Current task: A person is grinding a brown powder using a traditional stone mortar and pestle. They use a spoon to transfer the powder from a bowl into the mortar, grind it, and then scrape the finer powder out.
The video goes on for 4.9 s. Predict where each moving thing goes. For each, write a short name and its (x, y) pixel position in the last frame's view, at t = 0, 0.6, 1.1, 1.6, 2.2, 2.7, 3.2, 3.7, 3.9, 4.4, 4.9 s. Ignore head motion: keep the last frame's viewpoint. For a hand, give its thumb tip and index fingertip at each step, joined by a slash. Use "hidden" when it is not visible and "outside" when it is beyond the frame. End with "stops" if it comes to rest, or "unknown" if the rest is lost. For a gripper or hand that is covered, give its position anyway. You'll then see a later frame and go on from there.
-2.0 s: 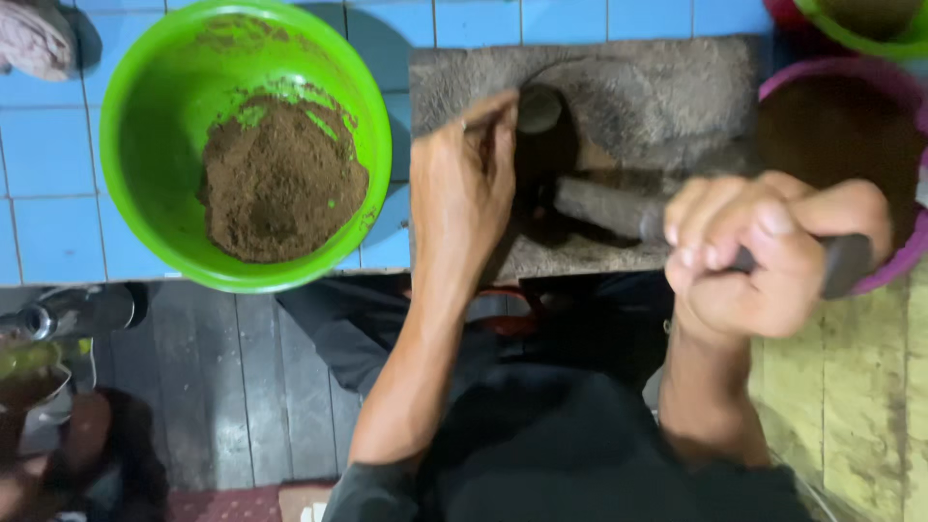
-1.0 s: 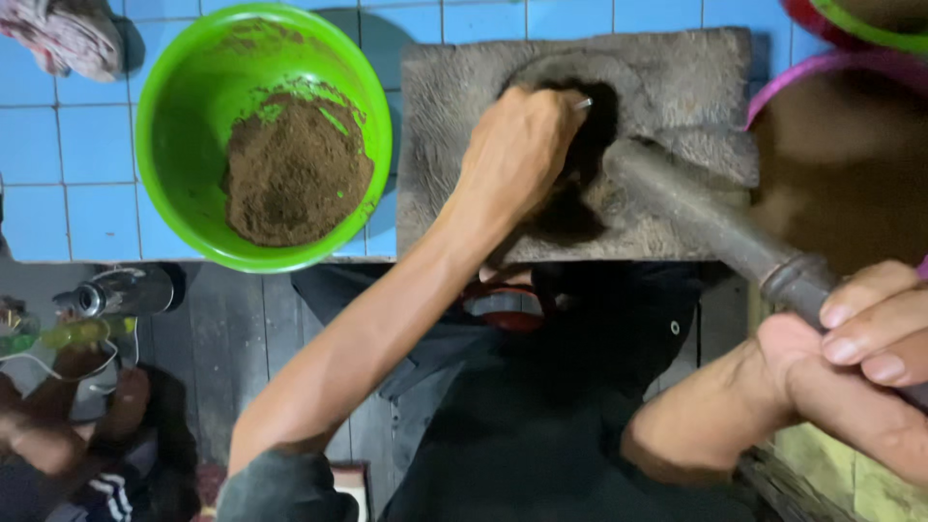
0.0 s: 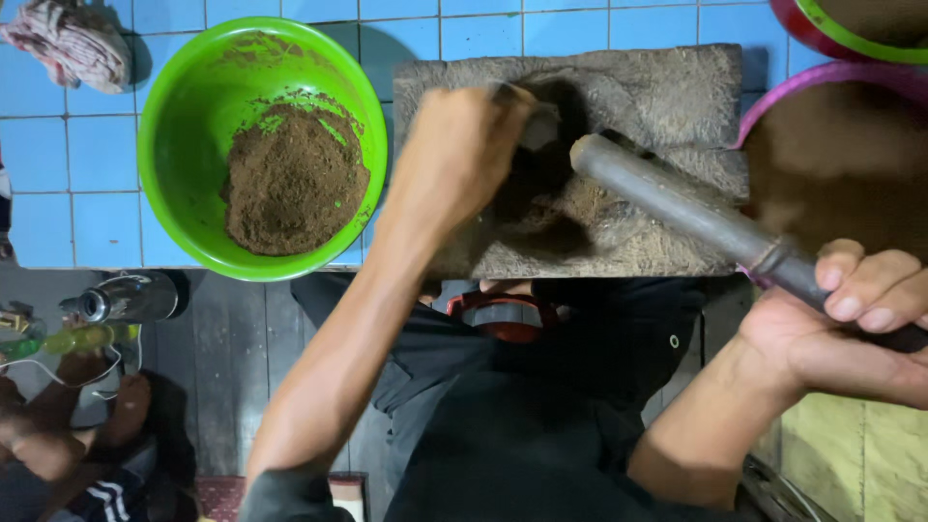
metal spoon: (522, 113) (510, 111) (517, 135) (534, 160) (535, 142) (544, 125) (557, 181) (540, 167) (519, 223) (556, 185) (520, 208)
left hand: (521, 104)/(507, 144) (502, 122)/(526, 112) (514, 141)/(527, 117) (537, 173)/(549, 146) (533, 147)/(546, 126) (534, 130)/(535, 161) (552, 183)/(531, 209) (514, 175)/(513, 187) (523, 217)/(540, 219) (562, 185)/(571, 171) (492, 199)/(538, 202)
right hand: outside/(879, 335) outside/(886, 328) outside/(887, 332) outside/(884, 331) outside/(884, 332) outside/(882, 345) (924, 340)/(894, 333) outside/(861, 343) (927, 361)/(861, 341) (923, 333)/(859, 334) (922, 358)/(859, 333)

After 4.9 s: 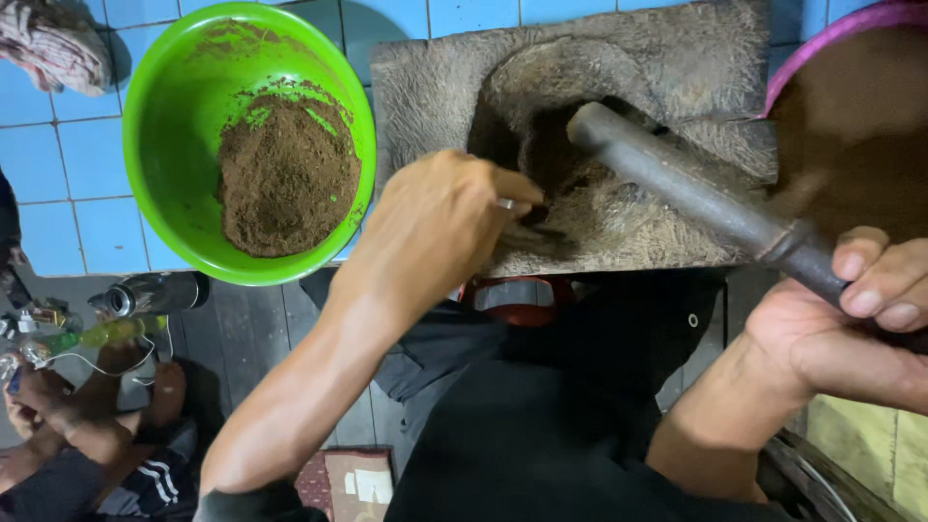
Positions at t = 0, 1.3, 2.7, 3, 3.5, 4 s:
long dark pestle: (774, 239) (753, 200) (553, 168) (628, 189) (619, 208) (757, 274)
metal spoon: (512, 206) (469, 129) (454, 120) (453, 120) (460, 138) (566, 85)
left hand: (481, 199)/(533, 198) (462, 130)/(472, 109) (444, 116)/(461, 103) (445, 120)/(462, 102) (461, 141)/(474, 110) (561, 114)/(533, 132)
right hand: outside/(899, 331) outside/(917, 262) (666, 45)/(676, 65) (890, 214)/(765, 158) (706, 186)/(731, 174) (711, 305)/outside

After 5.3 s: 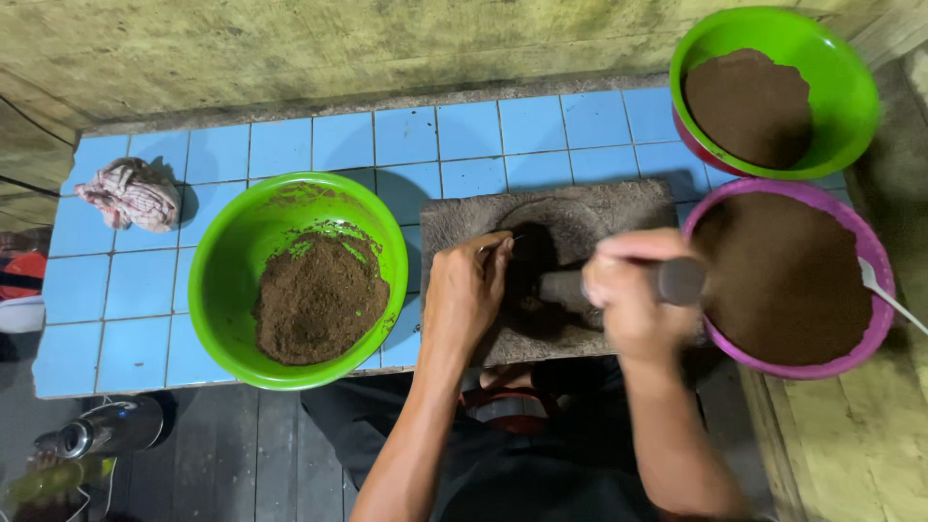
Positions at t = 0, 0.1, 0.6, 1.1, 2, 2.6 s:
long dark pestle: (597, 286) (600, 293) (613, 285) (640, 284) (616, 279) (615, 263)
right hand: (599, 263)/(602, 252) (610, 270)/(615, 261) (618, 260)/(625, 253) (699, 266)/(692, 269) (655, 259)/(655, 297) (642, 257)/(666, 280)

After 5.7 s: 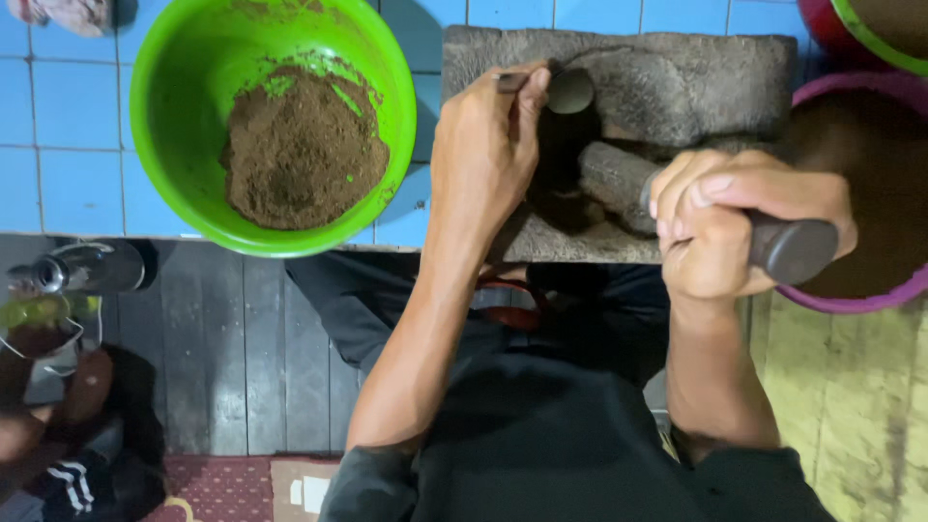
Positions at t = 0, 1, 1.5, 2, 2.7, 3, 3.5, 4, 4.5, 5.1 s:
long dark pestle: (660, 200) (663, 193) (679, 190) (701, 178) (774, 211) (704, 194) (811, 272) (777, 244) (764, 222) (765, 218)
metal spoon: (544, 86) (538, 89) (548, 96) (550, 92) (556, 106) (550, 114) (592, 137) (586, 164) (592, 138) (602, 149)
left hand: (539, 84)/(546, 73) (539, 88)/(548, 80) (543, 89)/(551, 78) (552, 92)/(558, 77) (558, 104)/(563, 86) (557, 115)/(561, 96) (599, 135)/(587, 137) (580, 168)/(566, 186) (561, 133)/(559, 157) (597, 143)/(588, 160)
right hand: (717, 202)/(718, 194) (746, 185)/(725, 188) (729, 151)/(732, 207) (770, 171)/(801, 170) (777, 246)/(861, 282) (749, 182)/(782, 191) outside/(900, 350) (912, 294)/(875, 300) (901, 249)/(862, 262) (902, 251)/(886, 253)

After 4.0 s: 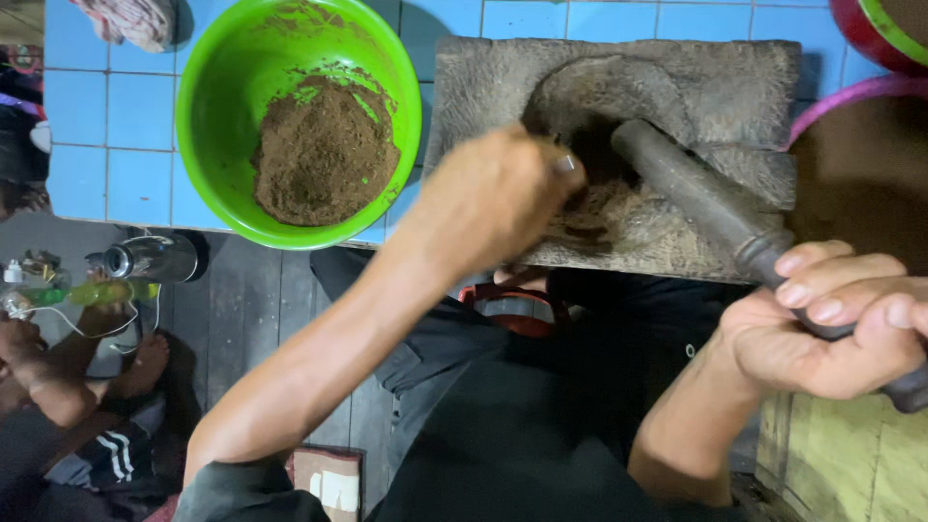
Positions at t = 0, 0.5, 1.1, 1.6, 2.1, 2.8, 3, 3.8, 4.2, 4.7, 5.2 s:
long dark pestle: (761, 251) (749, 229) (748, 224) (765, 224) (690, 189) (726, 179) (659, 163) (703, 172) (636, 162) (693, 198) (782, 309)
metal spoon: (566, 165) (576, 141) (585, 152) (554, 129) (538, 106) (540, 100) (542, 102) (537, 103) (532, 98) (535, 97) (525, 118)
left hand: (559, 169)/(547, 187) (546, 136)/(544, 159) (579, 146)/(572, 163) (551, 131)/(546, 144) (540, 108)/(528, 129) (542, 104)/(526, 127) (542, 105)/(526, 129) (541, 102)/(524, 125) (538, 101)/(534, 121) (540, 105)/(554, 98) (522, 133)/(511, 159)
right hand: (900, 307)/(862, 312) (889, 259)/(850, 273) (889, 260)/(872, 262) outside/(896, 287) (764, 161)/(801, 168) (760, 223)/(813, 238) (722, 162)/(722, 190) (861, 190)/(781, 217) (721, 142)/(685, 191) (835, 177)/(782, 230) (923, 510)/(870, 439)

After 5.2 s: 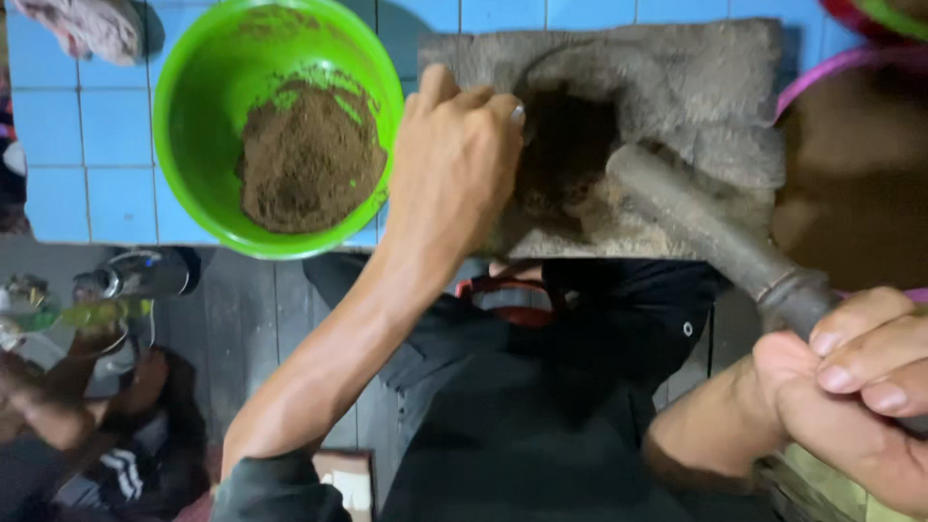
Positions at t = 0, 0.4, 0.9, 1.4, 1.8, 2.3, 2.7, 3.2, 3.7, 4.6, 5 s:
long dark pestle: (783, 287) (779, 294) (778, 288) (776, 284) (773, 283) (777, 181) (629, 138) (608, 111) (614, 133) (736, 109) (633, 110)
metal spoon: (516, 115) (595, 100) (582, 157) (598, 90) (599, 135) (539, 78) (543, 72) (541, 54) (542, 68) stops
left hand: (514, 130)/(505, 157) (593, 106)/(585, 125) (574, 170)/(558, 192) (588, 119)/(564, 133) (568, 151)/(558, 176) (536, 81)/(518, 111) (536, 84)/(520, 110) (532, 84)/(520, 107) (538, 79)/(520, 108) (532, 89)/(517, 110) (538, 80)/(515, 109)
right hand: outside/(879, 408) (919, 431)/(873, 408) (920, 417)/(874, 403) (918, 386)/(899, 398) (880, 399)/(919, 397) (866, 229)/(880, 248) (722, 63)/(705, 118) (628, 11)/(656, 55) (635, 27)/(660, 70) (787, 125)/(856, 91) outside/(768, 22)

